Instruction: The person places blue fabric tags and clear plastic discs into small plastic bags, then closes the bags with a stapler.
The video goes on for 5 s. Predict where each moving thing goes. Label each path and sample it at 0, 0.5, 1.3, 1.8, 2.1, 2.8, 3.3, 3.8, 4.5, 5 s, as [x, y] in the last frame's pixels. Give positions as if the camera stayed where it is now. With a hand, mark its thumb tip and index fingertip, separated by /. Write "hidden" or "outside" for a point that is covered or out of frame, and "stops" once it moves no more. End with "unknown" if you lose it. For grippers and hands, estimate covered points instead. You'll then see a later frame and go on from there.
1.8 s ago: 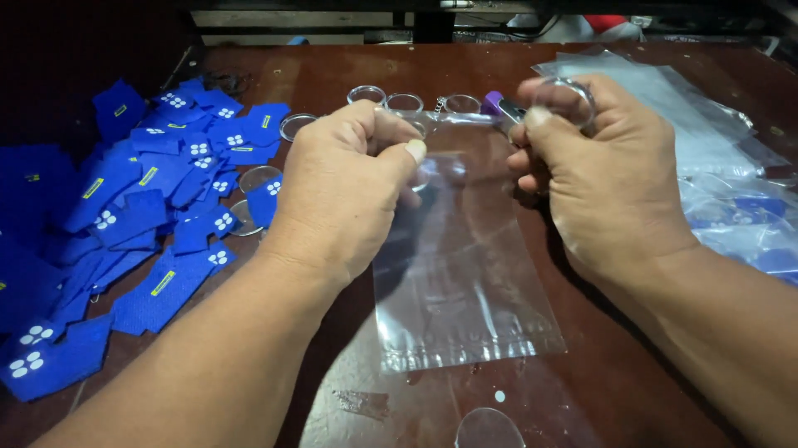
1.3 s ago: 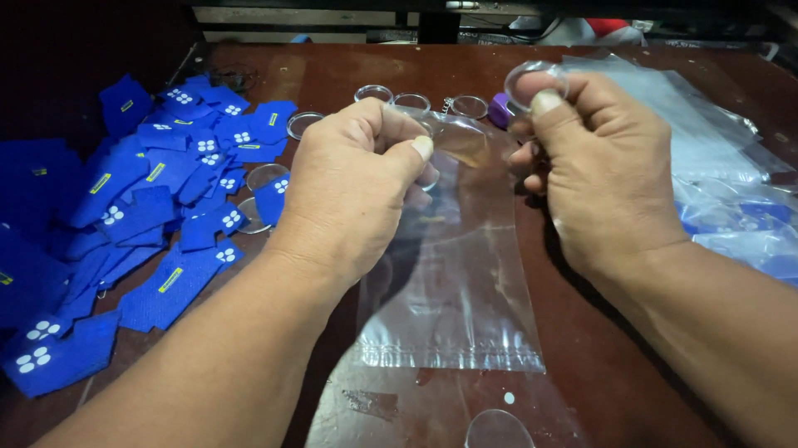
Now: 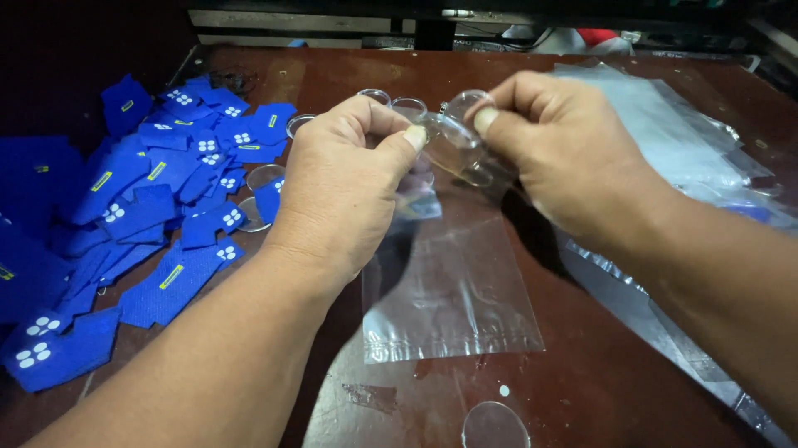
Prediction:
clear plastic bag: [449, 243] [448, 244] [445, 248] [447, 250] [453, 251] [447, 257] [443, 270] [463, 260] [458, 264] [447, 270]
clear round keychain with metal ring: [471, 122] [499, 112] [497, 118] [499, 121] [473, 140] [471, 148] [477, 132] [494, 128] [482, 110] [457, 158]
left hand: [421, 133]/[417, 147] [414, 149]/[420, 149] [422, 150]/[430, 145] [422, 146]/[428, 153] [425, 152]/[422, 158] [429, 149]/[429, 160] [427, 153]/[433, 157] [420, 160]/[432, 163] [425, 159]/[429, 164] [420, 162]/[432, 153]
right hand: [478, 118]/[471, 134] [500, 108]/[497, 118] [507, 98]/[494, 116] [503, 107]/[499, 118] [476, 121]/[477, 140] [470, 125]/[464, 148] [475, 104]/[469, 120] [500, 96]/[492, 113] [471, 96]/[477, 88] [443, 160]/[443, 145]

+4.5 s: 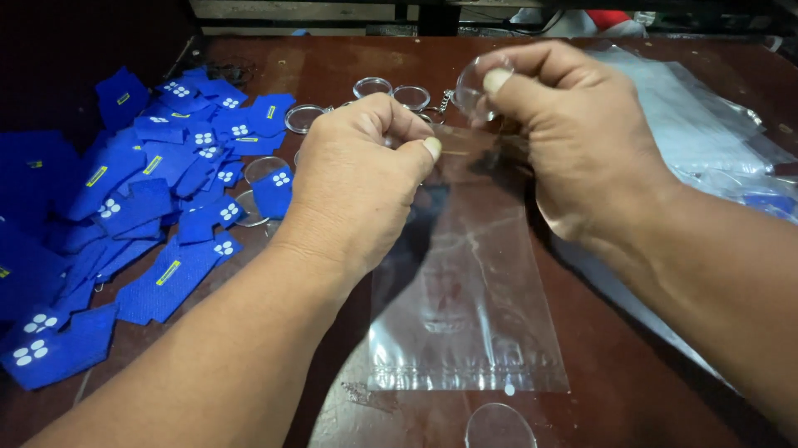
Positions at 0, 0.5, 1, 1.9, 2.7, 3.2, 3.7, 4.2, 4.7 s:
clear plastic bag: [461, 259] [450, 265] [477, 265] [452, 260] [451, 239] [453, 240] [450, 240] [463, 245] [455, 233]
clear round keychain with metal ring: [486, 97] [460, 149] [470, 139] [466, 137] [507, 196] [522, 199] [521, 202] [533, 194] [563, 176]
left hand: [426, 150]/[430, 156] [421, 153]/[434, 144] [439, 158]/[436, 175] [433, 132]/[429, 154] [417, 123]/[421, 145] [419, 123]/[422, 147] [418, 124]/[421, 148] [422, 127]/[427, 143] [414, 127]/[426, 130]
right hand: [474, 83]/[481, 73] [445, 151]/[445, 135] [463, 128]/[471, 123] [463, 118]/[471, 112] [486, 214]/[500, 202] [518, 214]/[514, 175] [503, 215]/[533, 185] [523, 217]/[533, 178] [555, 168]/[543, 152]

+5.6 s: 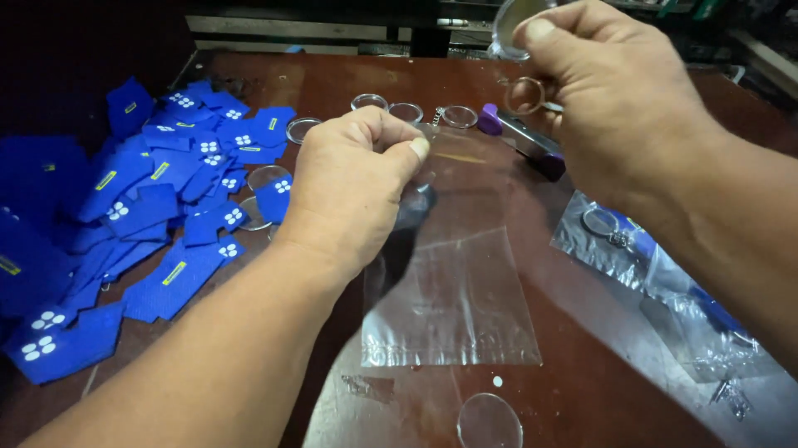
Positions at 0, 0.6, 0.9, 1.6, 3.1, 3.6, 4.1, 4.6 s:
clear round keychain with metal ring: [521, 37] [467, 81] [487, 66] [461, 125] [460, 145] [461, 156] [449, 139] [441, 117]
left hand: [420, 149]/[426, 156] [422, 146]/[425, 161] [421, 145]/[423, 163] [420, 139]/[424, 159] [424, 138]/[424, 161] [421, 135]/[424, 152] [440, 139]/[424, 136] [424, 117]/[413, 128]
right hand: [523, 31]/[531, 33] [473, 67]/[482, 81] [481, 60]/[492, 67] [460, 110]/[459, 135] [450, 137]/[461, 159] [454, 164]/[433, 170] [434, 156]/[421, 160] [474, 133]/[480, 140]

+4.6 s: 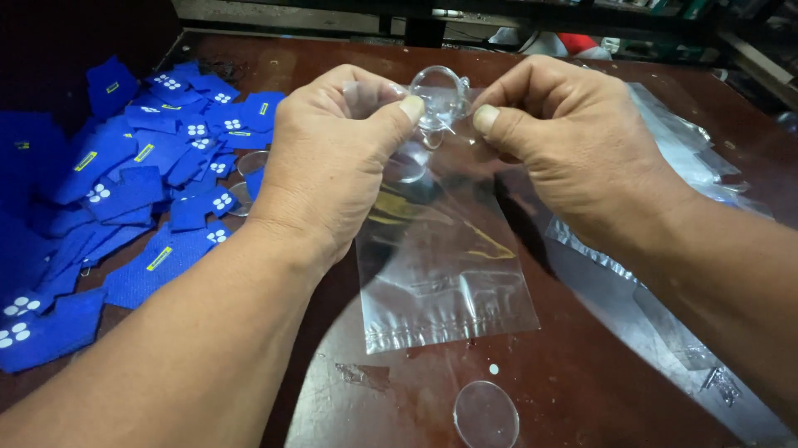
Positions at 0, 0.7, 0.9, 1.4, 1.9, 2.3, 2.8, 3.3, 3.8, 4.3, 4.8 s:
clear plastic bag: [439, 221] [443, 219] [445, 222] [445, 232] [462, 232] [454, 195] [443, 202] [447, 212] [453, 216] [460, 193] [468, 197]
clear round keychain with metal ring: [439, 100] [441, 92] [447, 98] [445, 121] [442, 132] [456, 110] [449, 123] [459, 118] [460, 134] [467, 111] [477, 110]
left hand: [422, 99]/[411, 110] [429, 100]/[418, 100] [435, 108]/[424, 104] [437, 121]/[430, 115] [440, 109]/[424, 120] [438, 101]/[419, 116] [427, 92]/[422, 109] [442, 112]/[432, 119] [451, 136]/[442, 122] [452, 105]/[447, 95] [465, 98]/[459, 89]
right hand: [472, 117]/[479, 124] [472, 115]/[480, 123] [475, 126]/[474, 119] [451, 119]/[449, 108] [472, 121]/[473, 98] [490, 84]/[505, 49] [512, 47]/[457, 101] [478, 108]/[451, 81] [483, 125]/[457, 76] [497, 42]/[491, 8] [459, 112]/[456, 116]

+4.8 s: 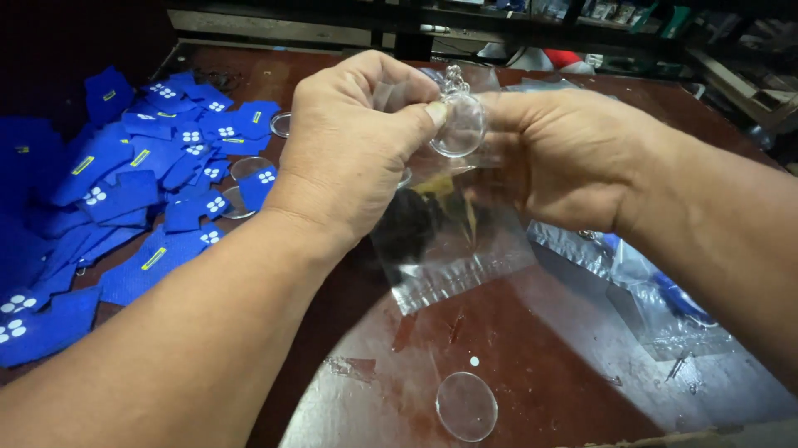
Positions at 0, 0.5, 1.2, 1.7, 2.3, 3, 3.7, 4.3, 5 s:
clear plastic bag: [449, 199] [435, 222] [438, 222] [448, 194] [451, 177] [457, 120] [459, 159] [462, 161] [464, 202]
clear round keychain with metal ring: [456, 118] [443, 156] [447, 157] [463, 149] [484, 139] [457, 187] [462, 227] [470, 227] [468, 264]
left hand: [445, 107]/[439, 99] [431, 152]/[429, 141] [434, 153]/[436, 138] [439, 91]/[447, 108] [457, 65]/[475, 80] [436, 155]/[427, 152] [430, 176]/[430, 173] [428, 168]/[423, 166] [334, 152]/[320, 140]
right hand: [440, 120]/[437, 124] [441, 125]/[457, 118] [451, 117]/[451, 97] [470, 84]/[474, 105] [504, 47]/[503, 56] [492, 47]/[489, 69] [481, 142]/[486, 144] [488, 154]/[490, 157] [492, 149]/[496, 157]

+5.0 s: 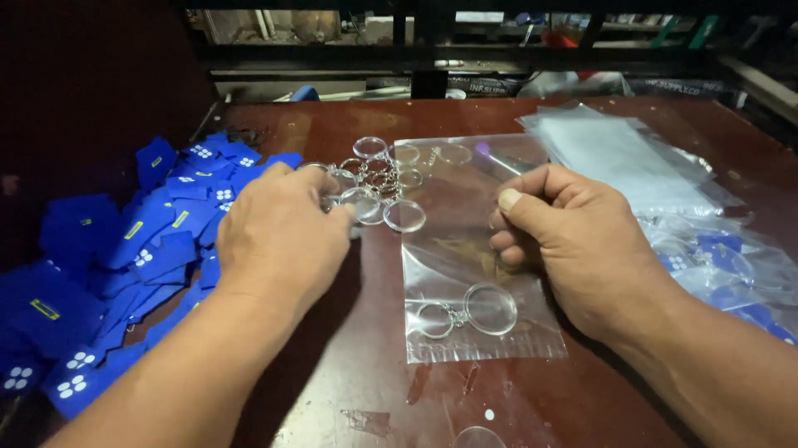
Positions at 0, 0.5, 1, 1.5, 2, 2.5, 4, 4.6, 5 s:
clear plastic bag: [474, 249] [477, 248] [479, 246] [474, 256] [470, 266] [455, 275] [446, 275] [435, 253] [410, 224]
clear round keychain with metal ring: [481, 311] [483, 310] [482, 308] [478, 318] [477, 325] [457, 331] [446, 332] [442, 317] [417, 288]
clear plastic disc: hidden hidden hidden [357, 188] [422, 166] [429, 174] [428, 177] [451, 319] [420, 289]
left hand: [349, 205]/[337, 191] [363, 188]/[348, 190] [356, 224]/[328, 212] [356, 165]/[337, 194] [416, 156]/[404, 167] [425, 159]/[419, 144] [429, 154]/[421, 145] [385, 120]/[385, 164] [380, 179]/[376, 186]
right hand: [500, 197]/[503, 205] [497, 198]/[502, 211] [499, 199]/[502, 209] [486, 200]/[500, 220] [480, 206]/[488, 220] [461, 177]/[463, 179] [444, 191]/[449, 187] [458, 176]/[462, 173] [446, 201]/[431, 197]

